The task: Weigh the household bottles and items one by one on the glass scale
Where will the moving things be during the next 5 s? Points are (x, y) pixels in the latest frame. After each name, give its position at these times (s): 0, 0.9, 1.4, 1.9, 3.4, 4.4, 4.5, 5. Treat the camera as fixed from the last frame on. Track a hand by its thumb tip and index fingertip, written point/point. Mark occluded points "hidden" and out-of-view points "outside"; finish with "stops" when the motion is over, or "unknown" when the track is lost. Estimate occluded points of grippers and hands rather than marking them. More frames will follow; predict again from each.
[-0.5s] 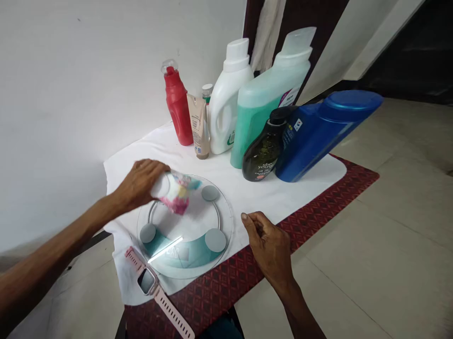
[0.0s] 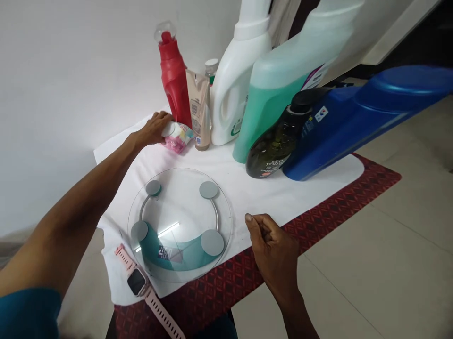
pink and teal wet wipes pack: (178, 137) (173, 140) (173, 140) (173, 140) (173, 140) (178, 134) (179, 135) (168, 141)
dark olive bottle with black cap: (279, 139) (284, 138) (228, 168) (165, 201) (122, 110) (115, 114) stops
left hand: (167, 145)/(175, 123) (296, 162)/(266, 134) unknown

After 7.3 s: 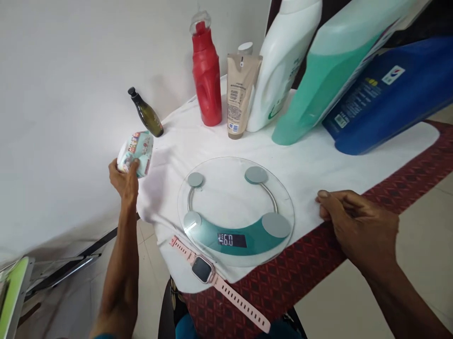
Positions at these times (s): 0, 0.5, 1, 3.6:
pink and teal wet wipes pack: (136, 153) (140, 135) (141, 140) (141, 140)
pink smartwatch: (202, 269) (202, 269) (199, 268) outside
left hand: (137, 163)/(122, 159) (148, 149)/(129, 139) (172, 161)/(148, 144) (229, 238)/(197, 177)
right hand: (313, 191)/(320, 211) (315, 199)/(316, 205) (193, 282)/(203, 272) outside/(205, 329)

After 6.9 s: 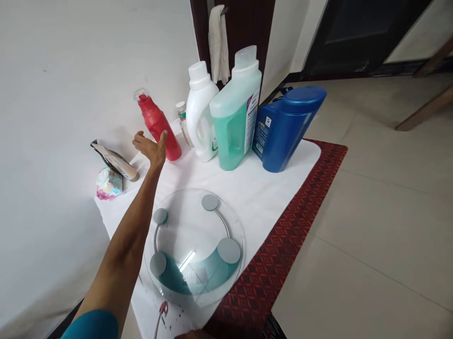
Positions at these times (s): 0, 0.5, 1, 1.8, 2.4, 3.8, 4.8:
pink smartwatch: hidden hidden (156, 331) (181, 328) (190, 325) (193, 330) (193, 330)
red detergent jug with clear cap: (157, 125) (156, 129) (134, 144) (150, 194) (154, 190) (159, 197) (99, 185)
left hand: (169, 127)/(150, 134) (155, 121)/(157, 139) (131, 150)/(122, 173) (155, 231)/(139, 257) (172, 279)/(151, 237) (150, 234)/(149, 226) (94, 183)/(96, 202)

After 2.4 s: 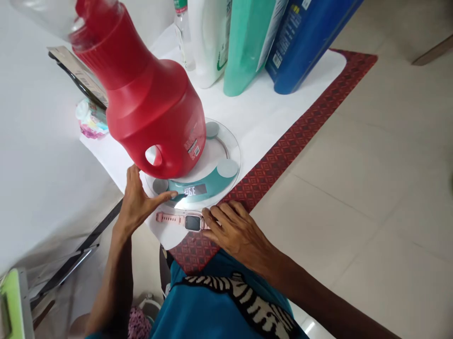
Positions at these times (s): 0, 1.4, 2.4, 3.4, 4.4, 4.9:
red detergent jug with clear cap: (149, 108) (157, 113) (79, 113) (77, 119) stops
blue shampoo bottle: (306, 42) (306, 42) (306, 42) (304, 35) (192, 119) (183, 130)
left hand: (178, 192)/(152, 163) (153, 145)/(149, 147) (70, 107)/(82, 134) (126, 157)/(130, 163) (136, 162)/(136, 166) (135, 162)/(137, 165)
right hand: (201, 226)/(204, 213) (214, 189)/(250, 143) (226, 184)/(249, 144) (291, 11)/outside (168, 112)/(188, 100) (162, 140)/(186, 106)

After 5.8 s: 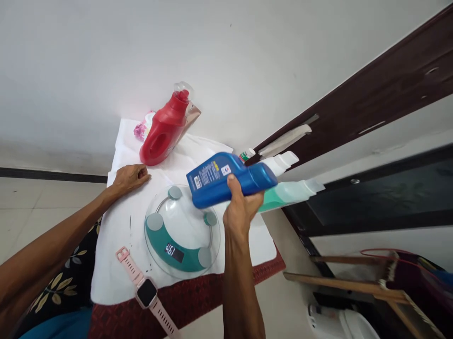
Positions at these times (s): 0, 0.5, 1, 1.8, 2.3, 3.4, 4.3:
blue shampoo bottle: (226, 180) (199, 132) stops
translucent green detergent jug: (289, 194) (289, 194) (289, 194) (275, 195) (281, 208) (236, 212) (239, 198)
right hand: (229, 173)/(244, 168) (199, 125)/(210, 124) (199, 126)/(215, 125) (265, 197)/(291, 200) (280, 209)/(282, 215) (235, 229)/(230, 249) (260, 204)/(251, 227)

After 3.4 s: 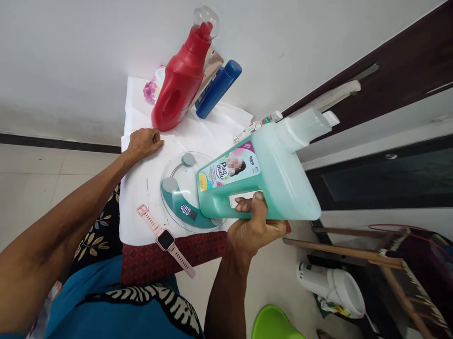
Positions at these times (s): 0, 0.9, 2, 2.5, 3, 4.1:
translucent green detergent jug: (258, 174) (264, 160) (220, 97) stops
white detergent jug: (304, 126) (304, 126) (304, 126) (296, 133) (299, 162) (255, 167)
right hand: (257, 190)/(249, 209) (293, 163)/(276, 188) (220, 84)/(213, 98) (268, 131)/(272, 137) (317, 164)/(297, 175) (269, 200)/(252, 197)

